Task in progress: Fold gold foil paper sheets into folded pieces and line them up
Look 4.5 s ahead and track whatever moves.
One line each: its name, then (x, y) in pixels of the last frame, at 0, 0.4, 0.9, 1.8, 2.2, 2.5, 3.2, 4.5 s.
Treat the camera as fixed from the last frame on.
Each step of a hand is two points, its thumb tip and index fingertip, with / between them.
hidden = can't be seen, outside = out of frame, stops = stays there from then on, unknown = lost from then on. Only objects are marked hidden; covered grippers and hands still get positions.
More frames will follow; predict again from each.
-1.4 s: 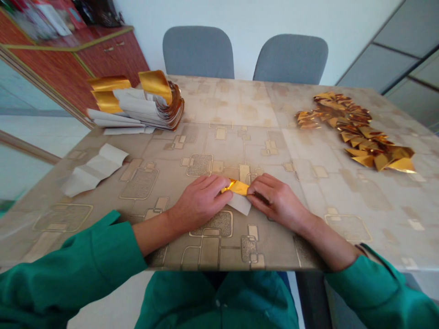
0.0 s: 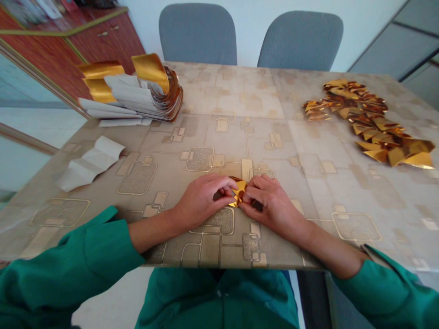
left hand: (235, 197)/(235, 192) (238, 203)/(234, 198) (238, 201)/(233, 202) (210, 212)/(225, 207) (232, 209)/(234, 207) (236, 203)/(235, 203) (230, 207)/(234, 202) (232, 231)/(242, 208)
right hand: (241, 201)/(248, 208) (240, 203)/(247, 208) (243, 201)/(248, 205) (245, 203)/(245, 204) (245, 202)/(244, 201) (246, 202)/(240, 195) (246, 204)/(243, 206) (240, 196)/(245, 199)

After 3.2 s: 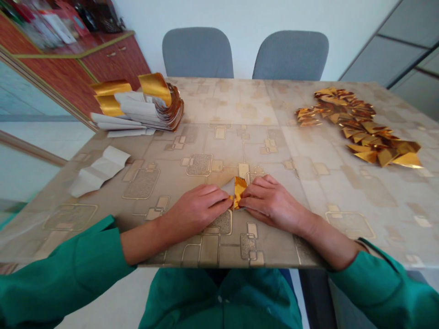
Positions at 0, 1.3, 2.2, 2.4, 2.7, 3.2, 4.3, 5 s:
left hand: (227, 208)/(231, 204) (230, 232)/(239, 209) (231, 232)/(239, 212) (231, 231)/(239, 212) (232, 232)/(239, 211) (232, 232)/(238, 212) (225, 202)/(230, 199) (225, 203)/(226, 202)
right hand: (243, 205)/(241, 208) (237, 198)/(243, 202) (248, 194)/(249, 176) (243, 195)/(245, 178) (250, 195)/(247, 176) (253, 186)/(249, 178) (245, 199)/(237, 199) (240, 196)/(238, 192)

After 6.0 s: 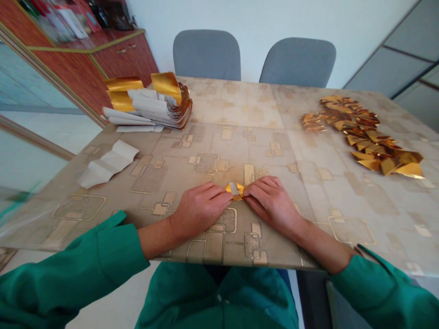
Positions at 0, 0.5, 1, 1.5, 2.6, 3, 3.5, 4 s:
left hand: (230, 199)/(230, 200) (228, 194)/(230, 190) (228, 192)/(225, 193) (230, 194)/(234, 191) (210, 203)/(228, 199) (228, 196)/(237, 195) (224, 196)/(236, 195) (219, 201)/(231, 199)
right hand: (245, 195)/(245, 199) (245, 189)/(243, 190) (241, 187)/(242, 189) (244, 189)/(244, 189) (244, 191)/(239, 185) (240, 191)/(237, 189) (239, 191)/(237, 192) (245, 190)/(241, 188)

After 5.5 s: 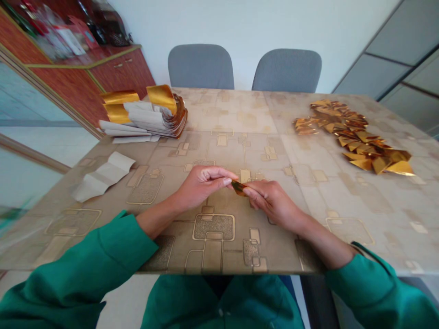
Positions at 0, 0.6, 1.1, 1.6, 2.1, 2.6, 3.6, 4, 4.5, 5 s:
left hand: (232, 180)/(237, 180) (243, 187)/(239, 193) (242, 192)/(237, 190) (240, 193)/(239, 182) (239, 191)/(241, 183) (239, 190)/(237, 189) (236, 189)/(235, 189) (233, 188)/(235, 189) (235, 188)/(235, 188) (237, 188)/(235, 188)
right hand: (243, 191)/(244, 204) (238, 196)/(234, 178) (246, 189)/(239, 178) (244, 189)/(241, 184) (249, 188)/(244, 182) (250, 188)/(248, 182) (252, 188)/(248, 184) (248, 188)/(249, 185) (251, 186)/(249, 184) (251, 186)/(250, 184)

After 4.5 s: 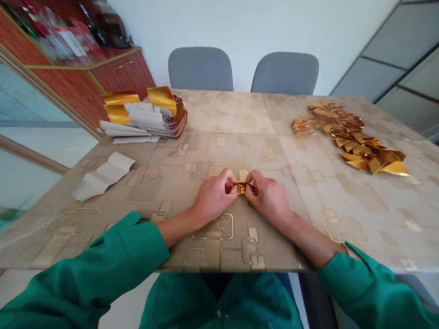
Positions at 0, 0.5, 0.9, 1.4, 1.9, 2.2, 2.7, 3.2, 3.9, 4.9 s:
gold foil paper sheet (first): (241, 187) (242, 185) (241, 185) (240, 184) (241, 183) (246, 173) (314, 142) (307, 136) stops
left hand: (234, 188)/(234, 187) (236, 187)/(234, 187) (230, 187)/(232, 186) (231, 187)/(235, 185) (236, 184)/(235, 184) (240, 184)/(238, 169) (236, 180)/(239, 176) stops
right hand: (250, 186)/(248, 184) (250, 185)/(249, 184) (251, 185)/(250, 183) (248, 183)/(249, 183) (248, 184)/(249, 185) (261, 175)/(259, 174) (325, 142)/(324, 142) (319, 137)/(318, 138) (317, 139)/(318, 135) (267, 162)/(268, 165)

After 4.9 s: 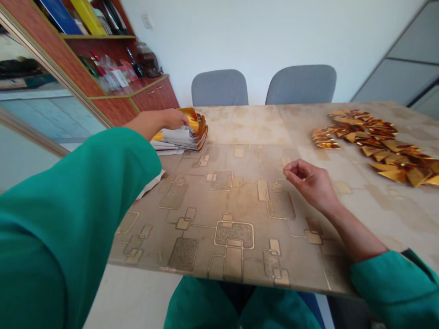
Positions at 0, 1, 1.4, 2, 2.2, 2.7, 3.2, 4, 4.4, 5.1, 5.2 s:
gold foil paper sheet (second): hidden (187, 115) (230, 154) (262, 217) (263, 218) (260, 209) (260, 203) stops
right hand: (286, 172)/(287, 175) (287, 172)/(288, 175) (288, 173)/(284, 164) (278, 215)/(266, 215) (280, 219)/(266, 214) (274, 223)/(277, 228) (272, 203)/(282, 211) (270, 197)/(279, 205) (270, 196)/(279, 203) (271, 194)/(275, 195) (272, 196)/(275, 198)

